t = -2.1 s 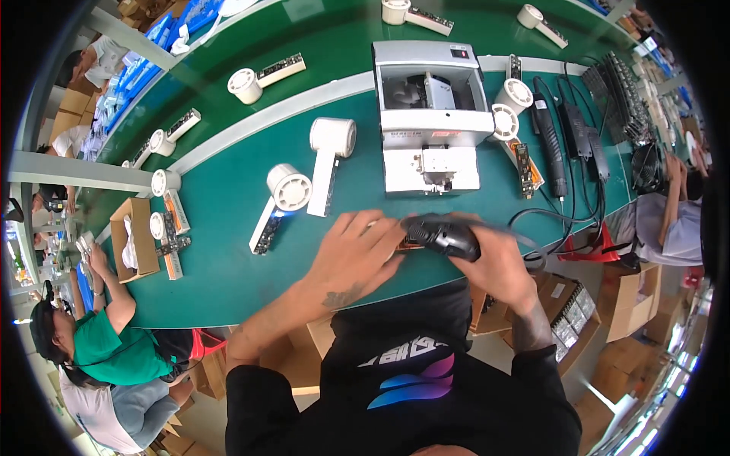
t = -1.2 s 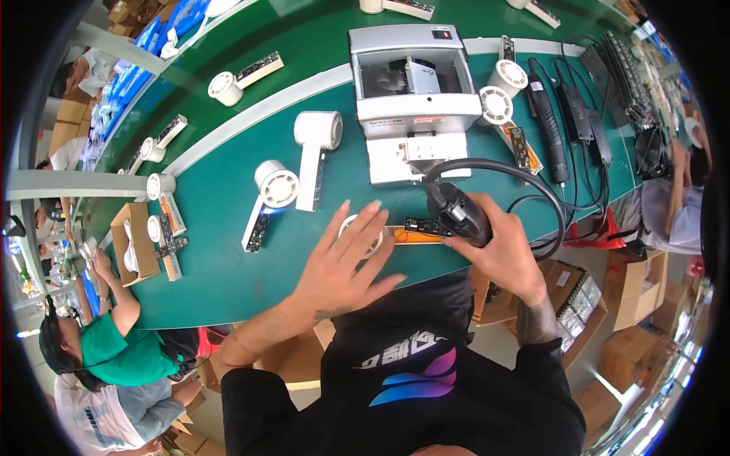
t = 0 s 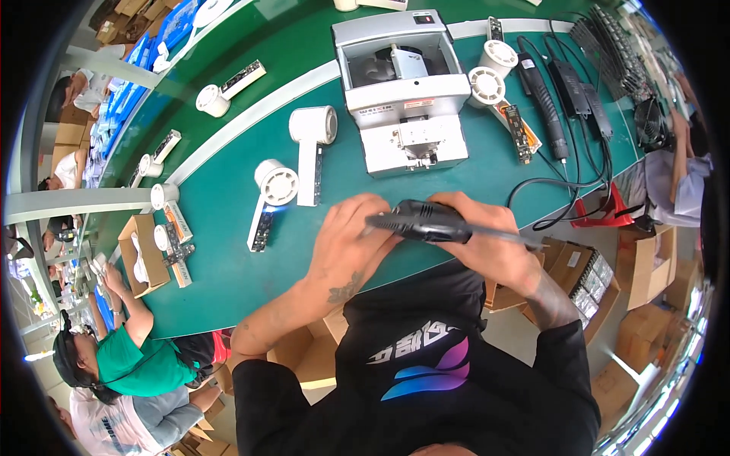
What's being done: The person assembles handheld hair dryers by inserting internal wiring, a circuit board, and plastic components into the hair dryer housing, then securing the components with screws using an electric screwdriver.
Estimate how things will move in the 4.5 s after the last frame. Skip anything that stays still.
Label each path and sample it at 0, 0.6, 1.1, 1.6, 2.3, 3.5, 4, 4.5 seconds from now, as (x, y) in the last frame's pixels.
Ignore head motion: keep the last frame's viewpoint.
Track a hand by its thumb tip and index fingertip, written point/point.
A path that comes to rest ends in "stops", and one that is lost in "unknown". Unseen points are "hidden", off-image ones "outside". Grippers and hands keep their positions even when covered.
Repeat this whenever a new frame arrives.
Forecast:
black corded electric screwdriver: (433, 221) (443, 191) (598, 209) (495, 44) (499, 121) (518, 159) (513, 197) (572, 167)
white hair dryer housing with circuit board: (393, 225) (405, 221) (410, 224) (398, 214) (395, 219) (391, 218) (391, 219) (403, 216)
left hand: (390, 241)/(392, 218) (397, 234)/(402, 217) (395, 232)/(414, 219) (382, 231)/(402, 213) (376, 235)/(397, 215) (376, 235)/(397, 213) (377, 237)/(398, 214) (401, 232)/(410, 204)
right hand: (438, 238)/(440, 199) (441, 232)/(449, 190) (626, 219)/(581, 157) (432, 91)/(442, 17) (474, 149)/(462, 85) (513, 193)/(481, 105) (498, 242)/(481, 150) (604, 230)/(517, 56)

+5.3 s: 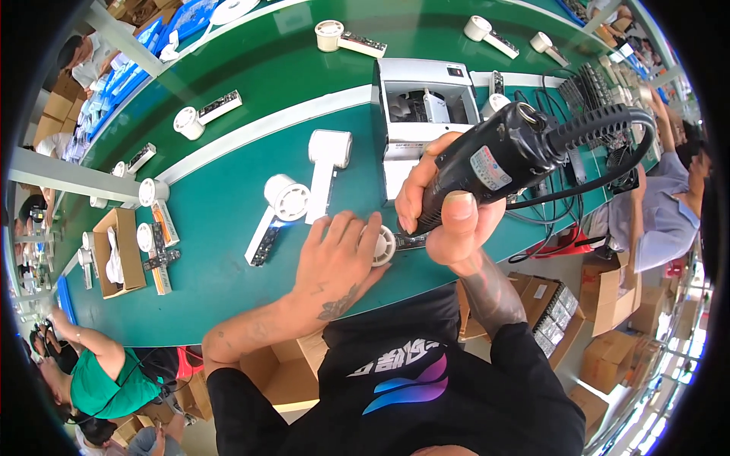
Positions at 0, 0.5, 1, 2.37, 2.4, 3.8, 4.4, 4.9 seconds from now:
black corded electric screwdriver: (481, 165) (469, 170) (572, 162) (500, 243) (517, 240) (429, 234) (400, 246) (401, 247)
white hair dryer housing with circuit board: (397, 242) (396, 243) (403, 242) (392, 252) (386, 258) (260, 104) stops
white hair dryer housing with circuit board: (347, 40) (347, 40) (347, 40) (347, 40) (347, 40) (379, 267) (377, 260) (373, 263)
left hand: (381, 266)/(377, 217) (378, 266)/(377, 219) (379, 265)/(377, 220) (372, 268)/(373, 226) (364, 274)/(368, 231) (339, 280)/(346, 234) (361, 278)/(366, 266) (371, 281)/(376, 266)
right hand: (455, 198)/(430, 141) (429, 208)/(416, 152) (601, 188)/(537, 95) (491, 287)/(464, 206) (548, 277)/(501, 201) (421, 258)/(424, 214) (411, 261)/(411, 236) (409, 259)/(412, 235)

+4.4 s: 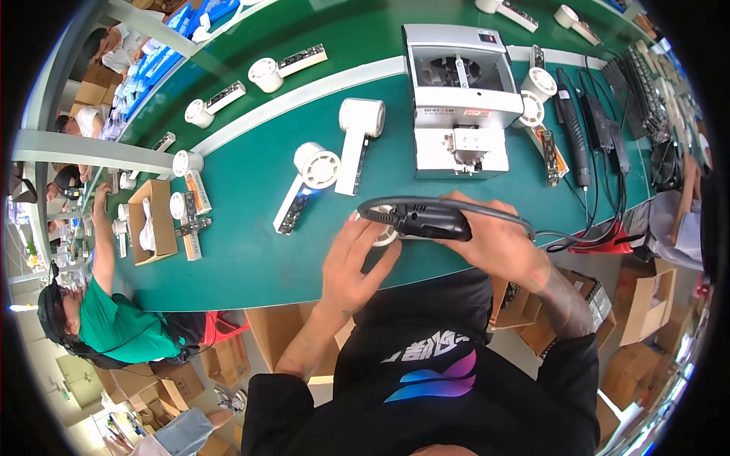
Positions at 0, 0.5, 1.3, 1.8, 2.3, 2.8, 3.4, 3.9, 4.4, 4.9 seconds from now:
black corded electric screwdriver: (431, 220) (432, 222) (424, 220) (582, 184) (578, 82) (564, 146) (560, 174) (562, 150) (551, 176) (551, 172)
white hair dryer housing with circuit board: (399, 230) (395, 233) (398, 238) (415, 228) (420, 221) (417, 220) (417, 219) (418, 216) (407, 218) (412, 217)
left hand: (389, 251)/(395, 239) (399, 255)/(405, 240) (396, 263)/(401, 245) (399, 245)/(409, 230) (414, 238)/(411, 230) (414, 237)/(412, 229) (410, 237)/(409, 234) (412, 238)/(411, 234) stops
right hand: (442, 238)/(443, 210) (440, 235)/(444, 210) (437, 239)/(442, 207) (587, 195)/(560, 158) (577, 111)/(523, 32) (563, 172)/(522, 100) (572, 215)/(521, 122) (603, 177)/(535, 103) (595, 214)/(527, 134) (584, 214)/(522, 137)

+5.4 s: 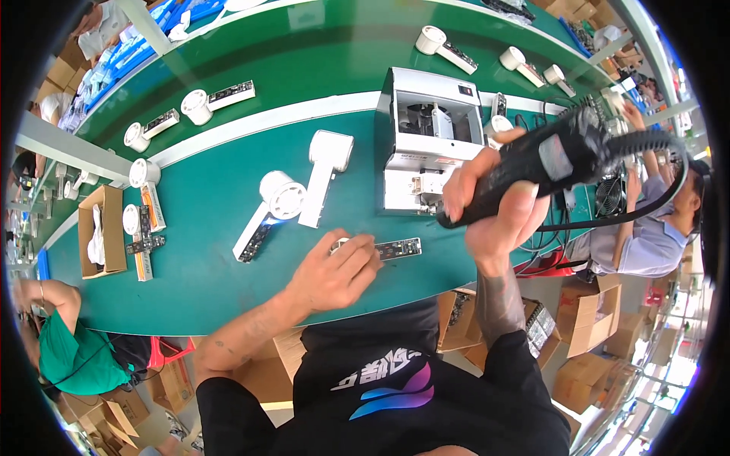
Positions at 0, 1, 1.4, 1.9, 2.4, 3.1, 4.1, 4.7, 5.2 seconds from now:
black corded electric screwdriver: (525, 169) (523, 249) (523, 149) (471, 179) (450, 211) (518, 240) (472, 221) (479, 232) (450, 281)
left hand: (373, 264)/(370, 259) (370, 264)/(370, 260) (382, 271)/(381, 247) (376, 269)/(377, 227) (375, 269)/(374, 240) (373, 265)/(380, 226) stops
right hand: (532, 199)/(496, 129) (548, 286)/(504, 199) (526, 171)/(478, 115) (464, 224)/(421, 153) (415, 265)/(405, 175) (537, 279)/(485, 185) (462, 268)/(422, 176) (474, 284)/(436, 186) (413, 321)/(396, 237)

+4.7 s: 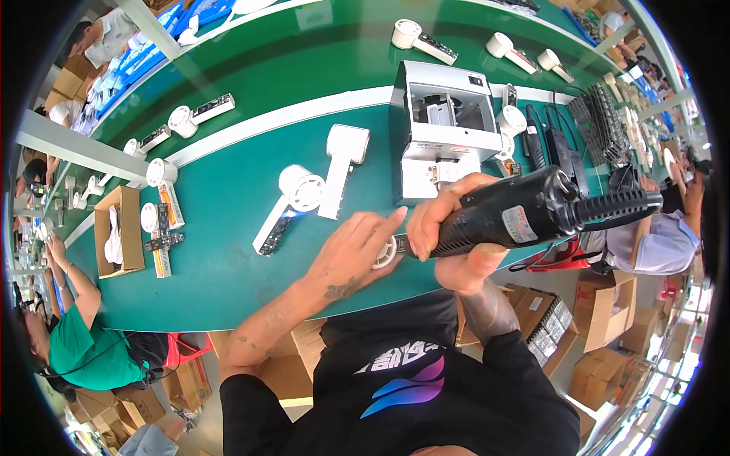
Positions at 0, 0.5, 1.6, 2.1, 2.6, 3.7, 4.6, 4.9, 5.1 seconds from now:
black corded electric screwdriver: (496, 214) (470, 264) (485, 231) (533, 236) (544, 265) (510, 235) (544, 241) (535, 228) (550, 218)
white hair dryer housing with circuit board: (398, 247) (385, 242) (254, 89) stops
white hair dryer housing with circuit board: (421, 41) (421, 41) (413, 49) (401, 76) (402, 237) (413, 228) (402, 234) (398, 233) (392, 233)
left hand: (393, 258)/(403, 211) (391, 253)/(398, 215) (408, 56)/(419, 45) (375, 107)/(395, 71) (380, 257)/(386, 234) (384, 253)/(387, 231) (390, 254)/(398, 233) (389, 251)/(401, 230) (381, 252)/(402, 230)
right hand: (494, 264)/(453, 173) (435, 304)/(416, 223) (497, 231)/(467, 220) (509, 239)/(506, 229) (573, 254)/(564, 226) (536, 221)/(522, 213) (514, 229)/(538, 197) (510, 214)/(522, 186) (589, 220)/(563, 168)

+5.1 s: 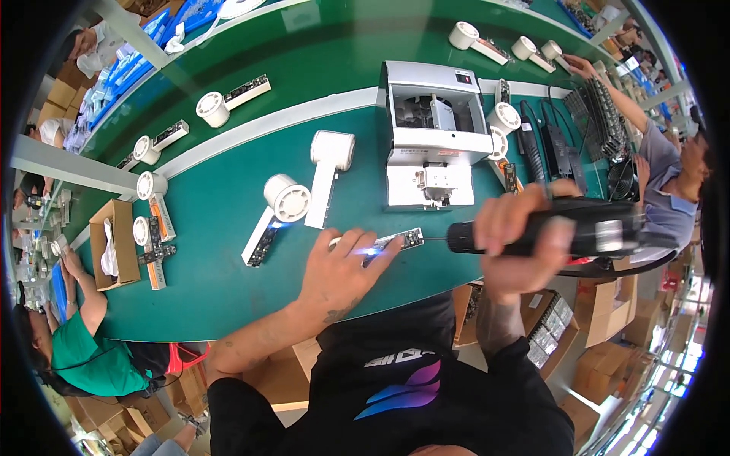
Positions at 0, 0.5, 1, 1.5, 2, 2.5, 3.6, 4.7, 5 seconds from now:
black corded electric screwdriver: (547, 230) (538, 129) (529, 176) (521, 188) (523, 187) (539, 147) (526, 191) (528, 235) (574, 202)
white hair dryer housing with circuit board: (380, 243) (394, 239) stops
left hand: (373, 259)/(393, 237) (381, 257)/(409, 234) (382, 257)/(406, 235) (382, 256)/(407, 236) (383, 255)/(407, 235) (385, 255)/(405, 235) (382, 256)/(406, 236) (381, 255)/(406, 235) (387, 256)/(413, 236)
right hand: (590, 234)/(563, 175) (551, 149)/(496, 92) (550, 202)/(500, 133) (524, 220)/(485, 154) (524, 216)/(489, 150) (541, 179)/(501, 104) (541, 222)/(496, 148) (529, 274)/(499, 190) (617, 242)/(545, 137)

